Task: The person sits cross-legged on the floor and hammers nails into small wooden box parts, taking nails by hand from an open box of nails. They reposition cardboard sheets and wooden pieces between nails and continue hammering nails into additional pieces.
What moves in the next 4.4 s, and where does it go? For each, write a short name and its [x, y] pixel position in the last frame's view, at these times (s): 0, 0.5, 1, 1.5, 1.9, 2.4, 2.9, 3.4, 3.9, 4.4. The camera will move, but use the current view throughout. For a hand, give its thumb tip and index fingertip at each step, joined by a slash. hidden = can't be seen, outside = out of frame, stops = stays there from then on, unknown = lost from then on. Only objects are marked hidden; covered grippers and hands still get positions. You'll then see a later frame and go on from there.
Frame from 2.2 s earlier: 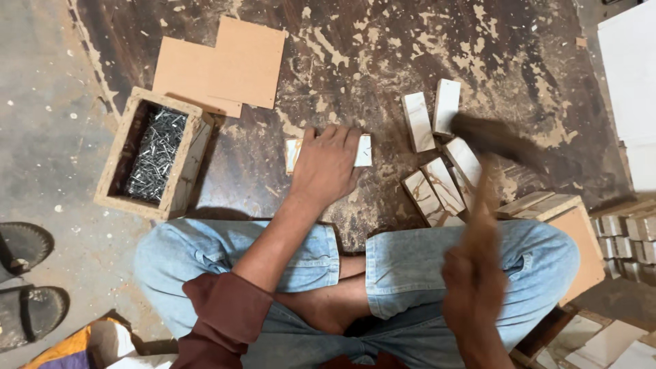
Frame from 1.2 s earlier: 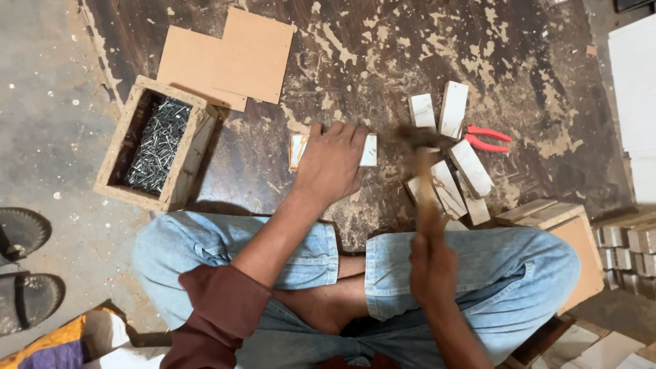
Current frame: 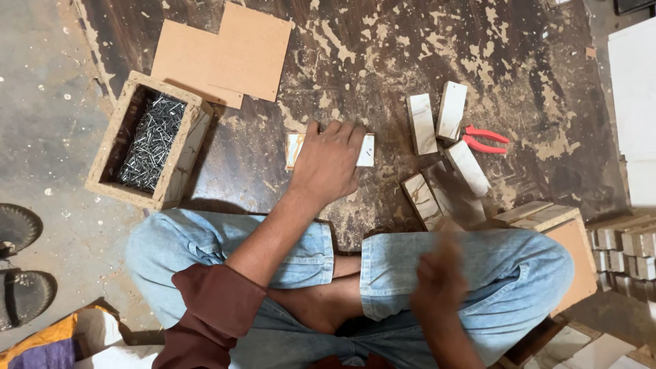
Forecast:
wooden-handled hammer: [449, 220] [410, 183] [445, 189] [395, 182] [403, 137] [393, 132] stops
small wooden box with marble and orange sides: [330, 151] [330, 152] [331, 152] [332, 152] [320, 143] [331, 145] [349, 153] stops
left hand: [356, 168]/[356, 130] [360, 171]/[359, 133] [358, 170]/[357, 132] [362, 171]/[359, 131] [355, 167]/[349, 126] [280, 157]/[250, 114] [323, 181]/[301, 135] [305, 183]/[295, 131] [154, 139]/[154, 140] [160, 141]/[155, 140]
right hand: [424, 247]/[444, 216] [414, 244]/[424, 211] [420, 244]/[439, 209] [404, 232]/[417, 200] [393, 171]/[414, 132] [342, 169]/[346, 116] [322, 175]/[315, 137] [320, 178]/[323, 138] [317, 178]/[312, 133] [314, 177]/[310, 131]

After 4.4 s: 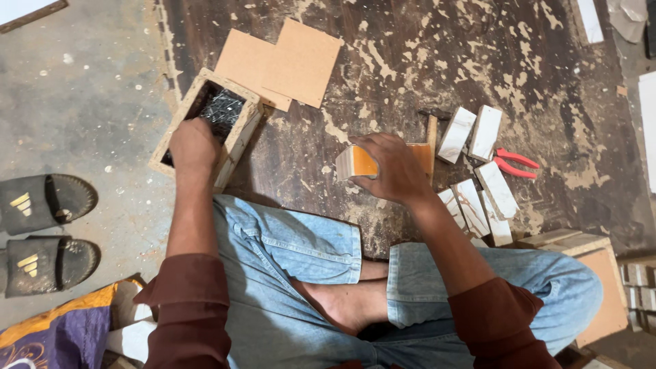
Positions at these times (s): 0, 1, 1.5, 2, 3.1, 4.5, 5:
wooden-handled hammer: [432, 146] [432, 146] [432, 146] [429, 157] [396, 202] [375, 123] [372, 127]
left hand: [211, 136]/[207, 135] [354, 166]/[359, 158] [354, 167]/[357, 156] [354, 169]/[355, 146] [357, 168]/[354, 141] [364, 182]/[353, 139] [364, 183]/[358, 140]
right hand: [351, 181]/[353, 138] [351, 180]/[355, 141] [354, 184]/[350, 143] [417, 174]/[440, 156] [411, 257]/[417, 216] [375, 175]/[386, 154] [375, 176]/[385, 149]

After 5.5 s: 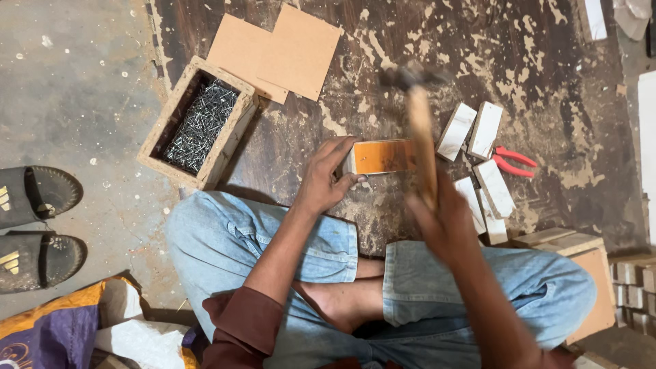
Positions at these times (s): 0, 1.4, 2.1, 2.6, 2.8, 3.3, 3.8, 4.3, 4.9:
wooden-handled hammer: [422, 138] [434, 169] [431, 177] [441, 168] [449, 178] [414, 197] [431, 188] [425, 206] [444, 170]
small wooden box with marble and orange sides: [387, 157] [390, 155] [393, 157] [392, 156] [392, 156] [394, 155] [396, 156] [397, 154] [401, 148]
right hand: [409, 198]/[422, 170] [454, 215]/[442, 186] [474, 207]/[473, 229] [457, 218]/[454, 188] [462, 235]/[464, 193] [435, 236]/[441, 211] [433, 243]/[444, 206] [418, 242]/[431, 210] [438, 214]/[443, 207]

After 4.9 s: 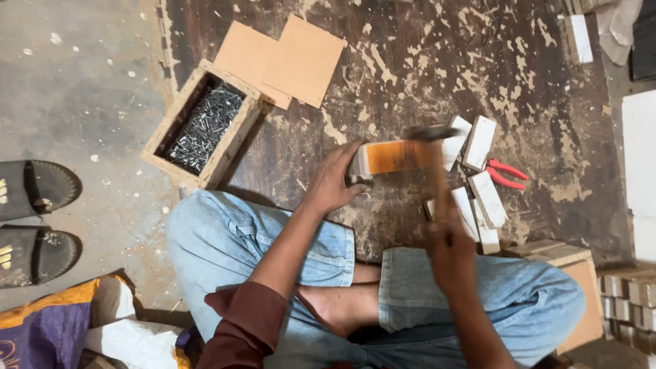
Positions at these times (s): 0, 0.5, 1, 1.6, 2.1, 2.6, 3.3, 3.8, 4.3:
wooden-handled hammer: [441, 179] [479, 184] [461, 184] [453, 184] [442, 190] [432, 191] [430, 191] [404, 200] [402, 198]
small wooden box with marble and orange sides: [400, 157] [370, 126] [367, 129] stops
left hand: [364, 184]/[361, 139] [378, 162]/[392, 142] [205, 119]/[202, 113] [205, 119]/[200, 117] [348, 132]/[346, 131] [349, 163]/[354, 160] [380, 163]/[383, 162] [382, 163]/[386, 149] [383, 164]/[386, 148]
right hand: [434, 222]/[439, 216] [469, 210]/[482, 190] [460, 208]/[462, 187] [447, 207]/[455, 183] [434, 214]/[446, 189] [422, 222]/[438, 195] [422, 222]/[420, 210] [398, 228]/[397, 231] [400, 229]/[397, 229]

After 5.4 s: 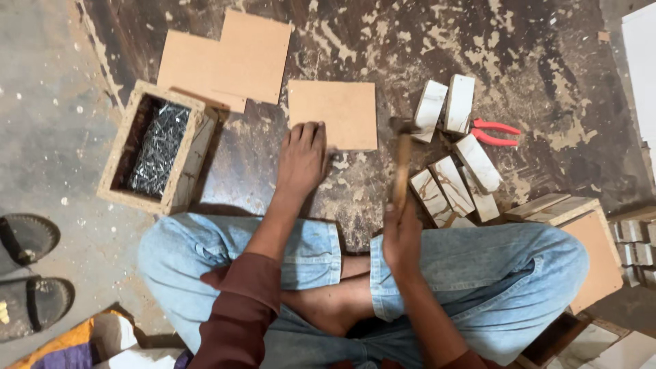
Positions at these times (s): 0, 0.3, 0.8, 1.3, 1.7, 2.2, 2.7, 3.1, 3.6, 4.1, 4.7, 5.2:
wooden-handled hammer: [402, 169] [378, 176] [374, 178] [352, 175] [345, 181] [352, 171] [393, 138] [403, 122] [405, 120] [427, 164] [413, 220] [397, 207]
small wooden box with marble and orange sides: [332, 115] [333, 114] [332, 114] [332, 114] [333, 115] [333, 114] [334, 115] [335, 117] [361, 125] stops
left hand: [330, 150]/[319, 123] [314, 137]/[313, 118] [307, 144]/[312, 140] [310, 148]/[309, 128] [311, 147]/[309, 127] [303, 150]/[298, 128] [302, 152]/[296, 128] [296, 158]/[295, 135] [349, 175]/[349, 148] [351, 172]/[350, 152] [358, 171]/[353, 153] [350, 170]/[352, 150]
right hand: [388, 209]/[387, 204] [374, 209]/[372, 217] [367, 209]/[367, 214] [363, 211]/[361, 204] [354, 213]/[356, 204] [360, 209]/[359, 211] [389, 176]/[390, 175] [367, 165]/[382, 135] [379, 168]/[389, 144] [415, 209]/[431, 165] [406, 263]/[424, 223] [401, 257]/[415, 217]

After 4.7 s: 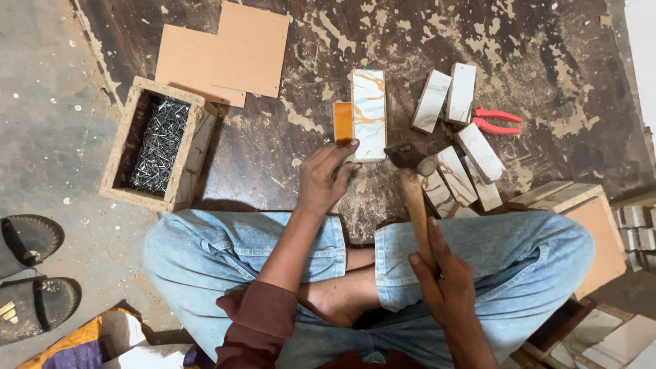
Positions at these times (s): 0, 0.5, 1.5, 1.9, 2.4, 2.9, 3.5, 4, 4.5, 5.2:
wooden-handled hammer: [417, 210] [401, 198] [381, 138] stops
small wooden box with marble and orange sides: [365, 116] [364, 114] [363, 132] [540, 134] [644, 243] [631, 246] [614, 250] stops
white marble-laminated wooden block: [432, 100] [432, 100] [432, 100] [432, 100] [432, 100] [432, 100] [432, 100] [432, 100] [432, 100] [393, 93]
white marble-laminated wooden block: [461, 93] [461, 93] [461, 93] [461, 93] [461, 93] [461, 93] [461, 93] [448, 87] [436, 100] [408, 90]
left hand: [360, 162]/[355, 145] [352, 161]/[354, 141] [341, 165]/[329, 143] [399, 209]/[382, 162] [326, 162]/[322, 147] [288, 140]/[275, 115] [233, 122]/[201, 98] [239, 117]/[218, 97] [255, 124]/[244, 113] [321, 148]/[319, 126]
right hand: [411, 253]/[428, 213] [405, 247]/[418, 207] [374, 197]/[411, 146] [494, 173]/[550, 139] [651, 226]/[646, 216] [562, 122]/[565, 96] [390, 133]/[409, 111] [414, 127]/[447, 94] [407, 109]/[437, 98] [385, 128]/[407, 95]

